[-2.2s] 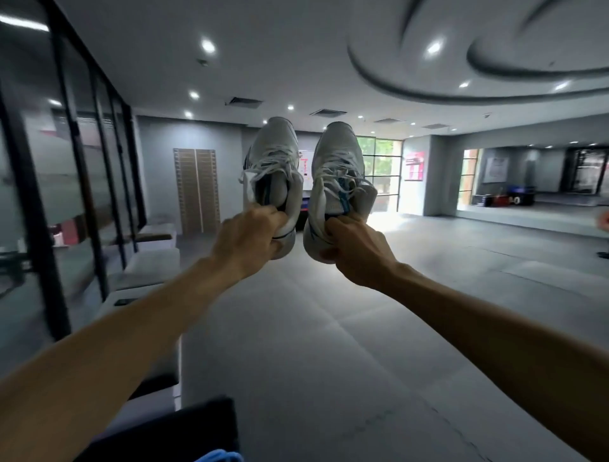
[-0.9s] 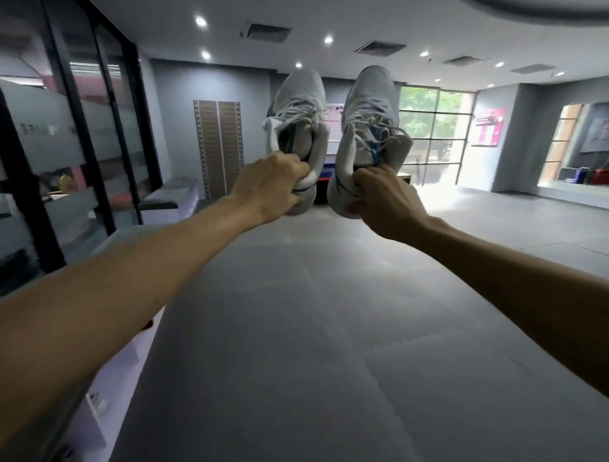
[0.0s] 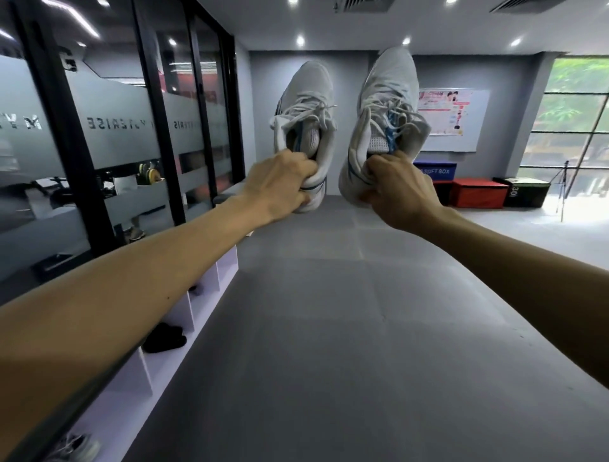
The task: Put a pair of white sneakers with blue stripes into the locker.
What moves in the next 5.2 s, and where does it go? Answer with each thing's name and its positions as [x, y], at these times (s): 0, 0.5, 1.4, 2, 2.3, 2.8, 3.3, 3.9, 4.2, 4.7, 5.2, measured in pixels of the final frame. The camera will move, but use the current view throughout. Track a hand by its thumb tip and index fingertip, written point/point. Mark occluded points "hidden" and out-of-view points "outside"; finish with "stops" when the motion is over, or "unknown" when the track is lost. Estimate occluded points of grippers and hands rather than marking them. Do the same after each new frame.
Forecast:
white sneaker with blue stripes: [304, 133] [321, 133] [218, 151] [127, 198] [113, 253] [136, 337] [160, 380] [138, 400] [122, 407] [99, 413] [93, 406]
white sneaker with blue stripes: [385, 126] [364, 132] [239, 151] [155, 188] [133, 239] [150, 317] [170, 360] [150, 382] [136, 389] [114, 395] [107, 390]
left hand: [310, 192]/[306, 181] [320, 164]/[316, 159] [228, 179]/[224, 174] [151, 224]/[149, 219] [136, 277]/[131, 274] [156, 350]/[150, 348] [178, 391]/[175, 389] [156, 405]/[151, 404] [139, 412]/[133, 410] [114, 415]/[108, 408] [112, 409]/[100, 406]
right hand: [367, 193]/[370, 181] [348, 170]/[355, 161] [246, 179]/[251, 172] [170, 219]/[173, 211] [149, 271]/[152, 264] [164, 339]/[167, 332] [186, 378]/[187, 371] [165, 392]/[161, 388] [150, 399]/[139, 397] [122, 399]/[116, 400] [115, 399]/[105, 395]

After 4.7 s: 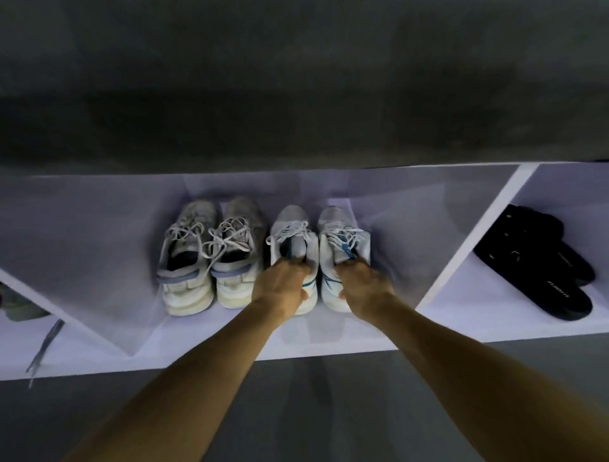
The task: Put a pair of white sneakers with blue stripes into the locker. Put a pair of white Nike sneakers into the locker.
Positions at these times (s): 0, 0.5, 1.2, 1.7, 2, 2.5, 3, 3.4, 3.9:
white sneaker with blue stripes: [293, 252] [295, 229] [288, 248] [288, 248] [288, 248] [288, 248] [288, 248] [288, 248] hidden
white sneaker with blue stripes: [343, 252] [340, 228] [363, 246] [363, 246] [363, 246] [363, 246] [363, 246] hidden hidden
left hand: [305, 287]/[314, 262] [311, 272]/[306, 242] [416, 348]/[343, 207] unknown
right hand: [345, 276]/[340, 264] [333, 262]/[330, 232] [456, 326]/[455, 284] unknown

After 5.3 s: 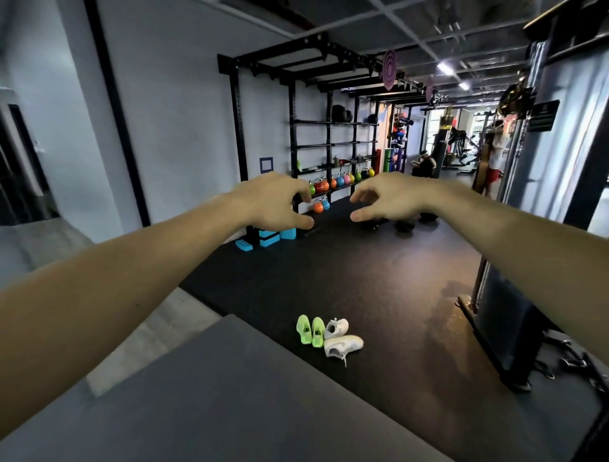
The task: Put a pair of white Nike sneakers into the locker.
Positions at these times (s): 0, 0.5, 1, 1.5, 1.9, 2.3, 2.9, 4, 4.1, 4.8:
white Nike sneaker: [336, 329] [336, 329] [336, 329] [336, 329] [336, 329] [336, 329] [336, 329] [335, 327] [336, 327] [354, 283]
white Nike sneaker: [344, 346] [344, 346] [344, 346] [344, 346] [344, 346] [344, 346] [344, 346] [345, 343] [345, 341] [367, 294]
left hand: [316, 219]/[310, 198] [321, 186]/[321, 176] [342, 178]/[342, 171] [349, 177]/[351, 172] [355, 187]/[358, 184] [357, 230]/[360, 228] [341, 312]/[343, 309] [329, 336]/[330, 332] [330, 335]/[330, 330] [349, 287]/[349, 285]
right hand: [348, 217]/[347, 204] [340, 190]/[342, 185] [356, 176]/[358, 173] [359, 176]/[364, 174] [363, 188]/[369, 185] [362, 232]/[368, 230] [347, 312]/[353, 312] [332, 341]/[333, 342] [334, 339]/[335, 340] [357, 291]/[358, 290]

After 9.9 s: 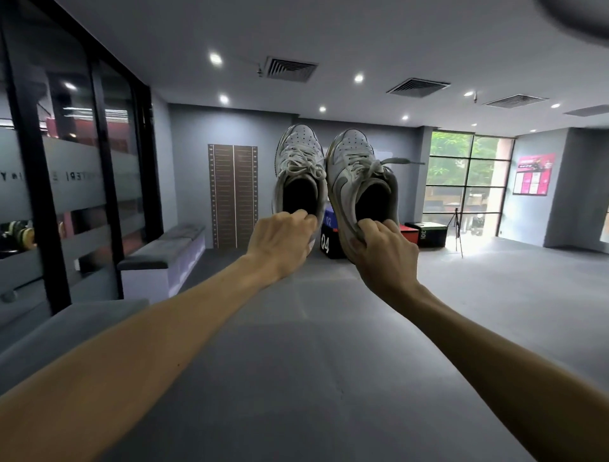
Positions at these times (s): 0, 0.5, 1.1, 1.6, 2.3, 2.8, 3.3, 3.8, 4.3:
white Nike sneaker: [300, 183] [285, 180] [274, 183] [248, 183] [221, 188] [197, 202] [187, 257] [196, 295] [181, 315]
white Nike sneaker: [361, 191] [315, 185] [292, 185] [260, 185] [211, 190] [182, 205] [173, 258] [180, 300] [169, 323]
left hand: [310, 235]/[302, 230] [291, 207]/[288, 203] [277, 199]/[273, 198] [247, 197]/[245, 196] [206, 203]/[204, 202] [180, 219]/[176, 218] [170, 272]/[168, 271] [180, 316]/[180, 314] [170, 337]/[169, 337]
right hand: [357, 236]/[361, 238] [313, 206]/[316, 207] [290, 197]/[293, 198] [259, 195]/[261, 196] [212, 201]/[214, 201] [182, 218]/[183, 218] [170, 268]/[173, 267] [180, 310]/[183, 308] [171, 331]/[173, 329]

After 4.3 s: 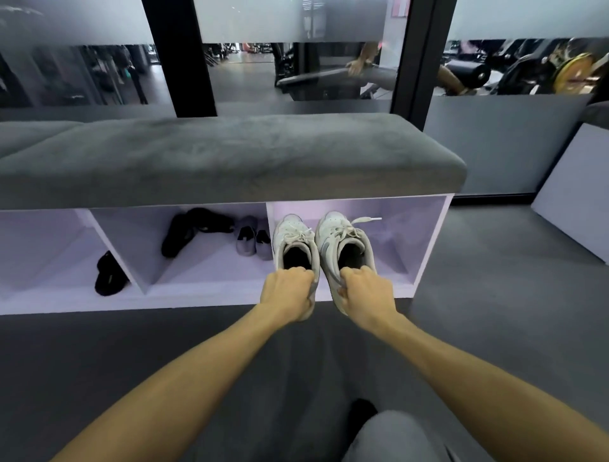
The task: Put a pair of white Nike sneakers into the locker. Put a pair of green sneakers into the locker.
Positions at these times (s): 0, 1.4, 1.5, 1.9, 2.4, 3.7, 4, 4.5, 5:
white Nike sneaker: [295, 255] [292, 226] [291, 224] [291, 209] [291, 209] [291, 209] hidden hidden hidden
white Nike sneaker: [345, 255] [319, 235] [318, 234] [323, 223] [323, 223] [323, 223] hidden hidden hidden
left hand: [310, 291]/[306, 288] [301, 258]/[301, 245] [304, 260]/[302, 245] [309, 237]/[303, 223] [318, 86]/[312, 64] unknown
right hand: [340, 281]/[346, 285] [315, 250]/[317, 243] [312, 249]/[317, 241] [310, 226]/[318, 218] [319, 80]/[331, 78] unknown

